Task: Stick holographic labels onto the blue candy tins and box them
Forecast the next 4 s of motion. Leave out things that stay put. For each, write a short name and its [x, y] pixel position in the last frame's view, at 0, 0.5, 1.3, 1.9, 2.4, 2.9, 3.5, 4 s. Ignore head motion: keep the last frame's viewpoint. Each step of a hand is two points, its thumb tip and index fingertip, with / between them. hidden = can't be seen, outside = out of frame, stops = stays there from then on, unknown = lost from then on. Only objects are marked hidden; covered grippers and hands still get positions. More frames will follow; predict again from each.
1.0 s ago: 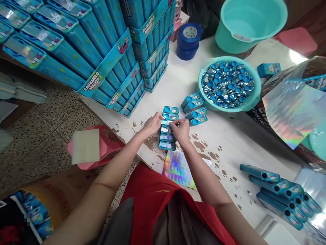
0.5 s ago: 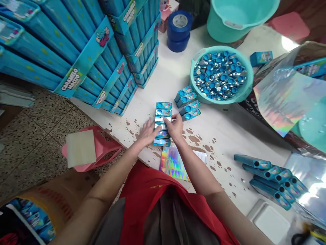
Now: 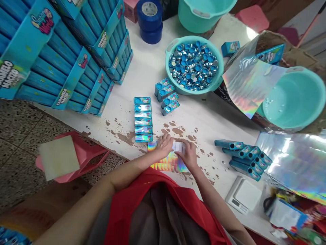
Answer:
small holographic label: hidden hidden [156, 130] [140, 107] [143, 108] stops
small holographic label: hidden hidden hidden hidden hidden hidden [180, 159] [164, 130]
left hand: [174, 148]/[173, 142] [172, 143]/[174, 142] [152, 130]/[154, 130] [133, 110]/[135, 108] [144, 124]/[143, 121] [169, 145]/[170, 143] [171, 142]/[172, 144] [160, 131]/[162, 134]
right hand: [176, 149]/[181, 141] [174, 154]/[173, 148] [161, 128]/[163, 130] [144, 107]/[147, 106] [167, 121]/[166, 118] [174, 149]/[178, 140] [181, 157]/[181, 158] [168, 129]/[170, 131]

